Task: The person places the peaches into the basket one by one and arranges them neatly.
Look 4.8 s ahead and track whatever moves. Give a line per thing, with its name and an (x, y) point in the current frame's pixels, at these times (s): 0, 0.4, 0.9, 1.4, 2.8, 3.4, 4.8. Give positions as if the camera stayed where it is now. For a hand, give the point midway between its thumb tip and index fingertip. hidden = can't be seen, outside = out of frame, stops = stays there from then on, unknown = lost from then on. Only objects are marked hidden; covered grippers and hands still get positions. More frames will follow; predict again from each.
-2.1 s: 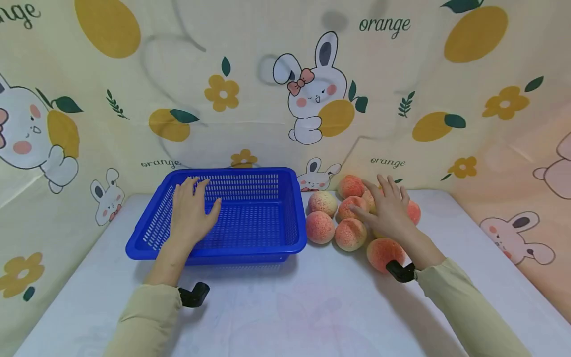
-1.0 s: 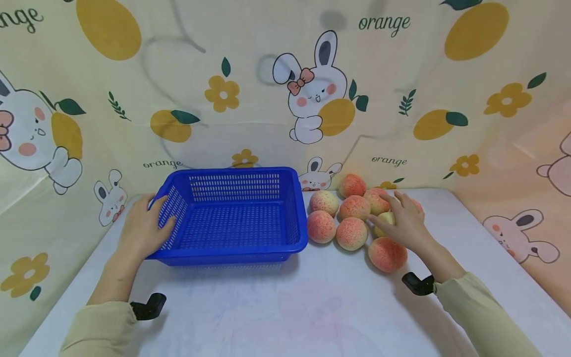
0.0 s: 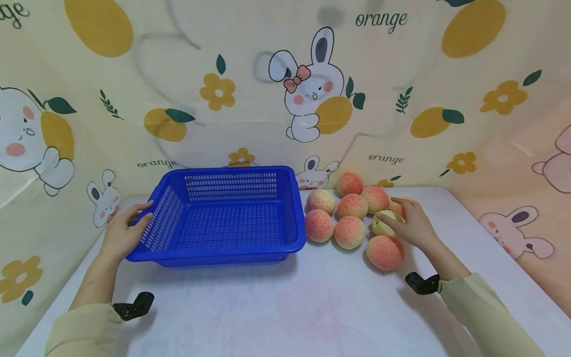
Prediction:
pale yellow peach: (384, 223) (386, 223) (387, 223) (390, 221) (337, 186) (317, 184) (270, 178)
right hand: (389, 207) (392, 212) (393, 216) (397, 211) (343, 176) (321, 175) (274, 171)

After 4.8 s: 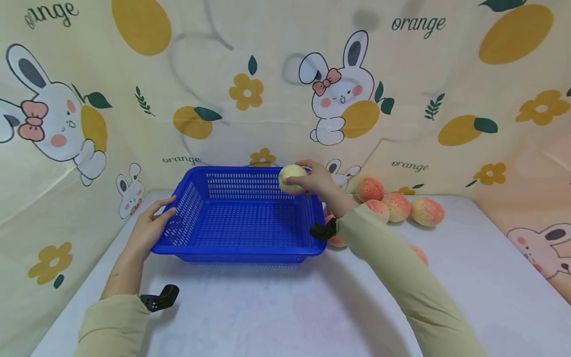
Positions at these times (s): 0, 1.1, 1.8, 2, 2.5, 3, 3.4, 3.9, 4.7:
pale yellow peach: (294, 179) (285, 198) (288, 202) (290, 209) stops
right hand: (296, 173) (288, 191) (289, 186) (292, 184) (313, 183) (333, 192) (349, 203) (364, 213) (387, 222)

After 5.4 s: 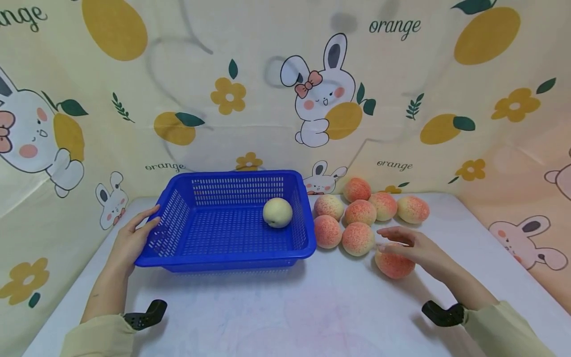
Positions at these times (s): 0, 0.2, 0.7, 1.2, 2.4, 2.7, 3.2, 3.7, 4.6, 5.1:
pink-red peach: (394, 262) (394, 262) (395, 260) (396, 250) (345, 219) (328, 211) (300, 200) (278, 193) (256, 192) (248, 192)
right hand: (385, 239) (389, 246) (396, 253) (398, 244) (351, 214) (334, 206) (305, 194) (283, 188) (259, 187) (249, 187)

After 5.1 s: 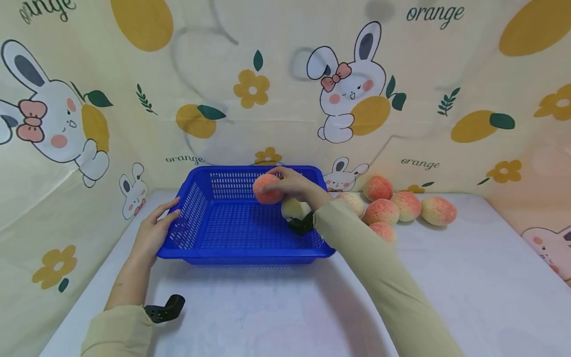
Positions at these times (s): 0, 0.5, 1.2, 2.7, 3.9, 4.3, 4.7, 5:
pink-red peach: (269, 188) (265, 204) stops
right hand: (269, 183) (268, 191) (274, 183) (354, 196) (385, 224) (387, 228) (387, 232) (387, 233)

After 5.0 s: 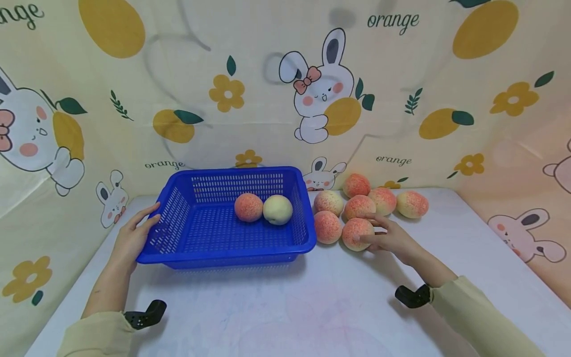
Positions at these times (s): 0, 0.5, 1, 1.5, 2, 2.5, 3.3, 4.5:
pink and yellow peach: (358, 234) (359, 235) (362, 233) (359, 219) (349, 202) (327, 194) (294, 195) (278, 225)
right hand: (364, 227) (365, 226) (369, 224) (366, 210) (356, 193) (335, 185) (297, 187) (275, 223)

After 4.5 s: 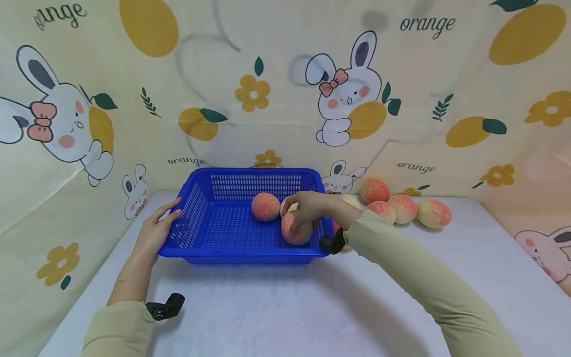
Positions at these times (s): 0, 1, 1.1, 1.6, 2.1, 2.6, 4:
pink and yellow peach: (296, 227) (283, 231) stops
pink-red peach: (338, 231) (338, 231) (338, 231) (338, 231) (338, 231) (346, 232) (350, 225)
right hand: (293, 225) (324, 197) (327, 196) (341, 203) (349, 213) (348, 221) (356, 217)

